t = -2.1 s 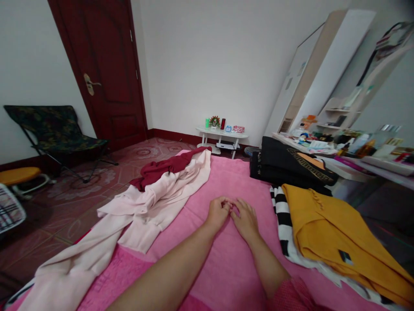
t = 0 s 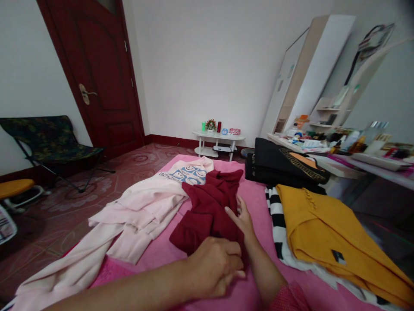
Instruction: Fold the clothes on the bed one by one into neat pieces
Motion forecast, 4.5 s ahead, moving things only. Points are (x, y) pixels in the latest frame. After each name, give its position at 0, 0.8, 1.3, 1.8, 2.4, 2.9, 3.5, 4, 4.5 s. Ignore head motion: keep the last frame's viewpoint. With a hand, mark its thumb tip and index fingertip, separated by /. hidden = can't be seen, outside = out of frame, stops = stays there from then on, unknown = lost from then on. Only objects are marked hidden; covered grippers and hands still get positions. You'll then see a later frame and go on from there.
dark red sweater: (210, 207) (220, 239) (201, 222) (211, 211) (209, 222) (213, 232) (219, 232) (217, 230) (223, 223)
left hand: (246, 282)/(239, 281) (220, 217)/(220, 207) (176, 174)/(173, 171) (164, 166)/(166, 162) (208, 191)/(209, 187) (216, 215)/(210, 198) (207, 210)/(204, 200) (207, 189)/(206, 190) (220, 193)/(219, 195)
right hand: (228, 206)/(237, 195) (235, 204)/(233, 201) (230, 212)/(231, 199) (271, 191)/(271, 190) (231, 217)/(224, 216) (233, 244)/(221, 211) (245, 217)/(243, 213) (239, 221)/(246, 222) (266, 183)/(263, 190)

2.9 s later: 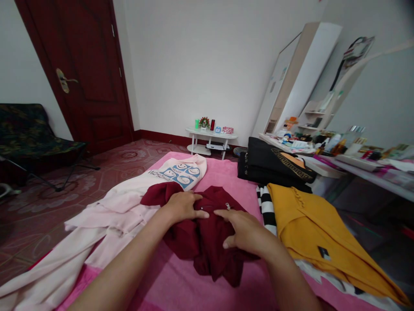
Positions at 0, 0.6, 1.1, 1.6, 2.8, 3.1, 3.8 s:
dark red sweater: (206, 233) (212, 233) (210, 231) (217, 225) (214, 234) stops
left hand: (209, 215)/(203, 197) (200, 210)/(197, 200) (200, 189)/(200, 190) (215, 193)/(213, 195) (226, 197)/(220, 203) (225, 197)/(219, 205) (221, 192)/(207, 203)
right hand: (226, 245)/(215, 211) (238, 218)/(237, 213) (233, 221)/(239, 222) (262, 183)/(258, 191) (227, 200)/(228, 200) (225, 202)/(232, 212) (226, 201)/(233, 216)

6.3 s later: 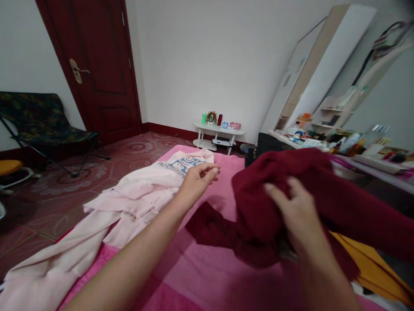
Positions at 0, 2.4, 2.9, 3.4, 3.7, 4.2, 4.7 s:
dark red sweater: hidden (229, 218) (229, 218) (247, 227) (245, 228) (230, 251) (210, 231)
light pink sweatshirt: (133, 199) (114, 192) (139, 185) stops
left hand: (220, 169)/(221, 168) (116, 186)/(113, 186) (140, 208)/(145, 200) (239, 256)/(243, 234) (235, 242)/(230, 241) (225, 242)/(228, 221) (180, 174)/(179, 169)

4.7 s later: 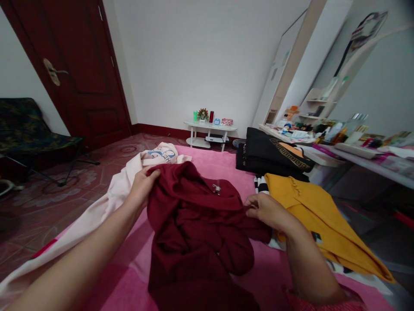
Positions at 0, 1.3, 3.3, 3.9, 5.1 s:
dark red sweater: (197, 229) (211, 219) (213, 181) (209, 184) (210, 177)
left hand: (164, 175)/(164, 170) (168, 185)/(170, 186) (173, 114)/(175, 115) (177, 262)/(185, 261) (186, 200)/(190, 192)

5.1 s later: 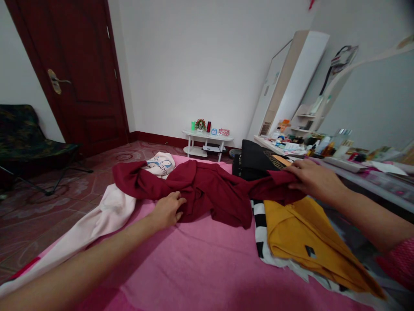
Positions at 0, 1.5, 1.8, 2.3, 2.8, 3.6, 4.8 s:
dark red sweater: (207, 188) (205, 191) (207, 191) (206, 190) (208, 198) (204, 229) (205, 225)
left hand: (181, 212)/(186, 204) (144, 184)/(144, 183) (176, 196)/(185, 195) (161, 189)/(168, 185) (135, 187)/(141, 188) unknown

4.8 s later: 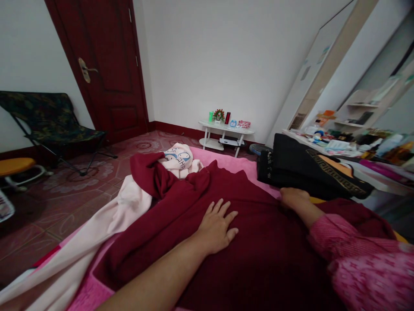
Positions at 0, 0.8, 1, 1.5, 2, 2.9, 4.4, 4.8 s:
dark red sweater: (226, 233) (220, 243) (218, 239) (210, 232) (213, 229) (220, 232) (222, 223) (222, 224)
left hand: (239, 232)/(238, 213) (231, 221)/(236, 213) (202, 182)/(207, 177) (184, 155)/(189, 153) (192, 156)/(192, 158) (214, 172)/(214, 174) (226, 182)/(221, 174) (225, 183)/(218, 175)
right hand: (278, 197)/(280, 198) (241, 197)/(248, 190) stops

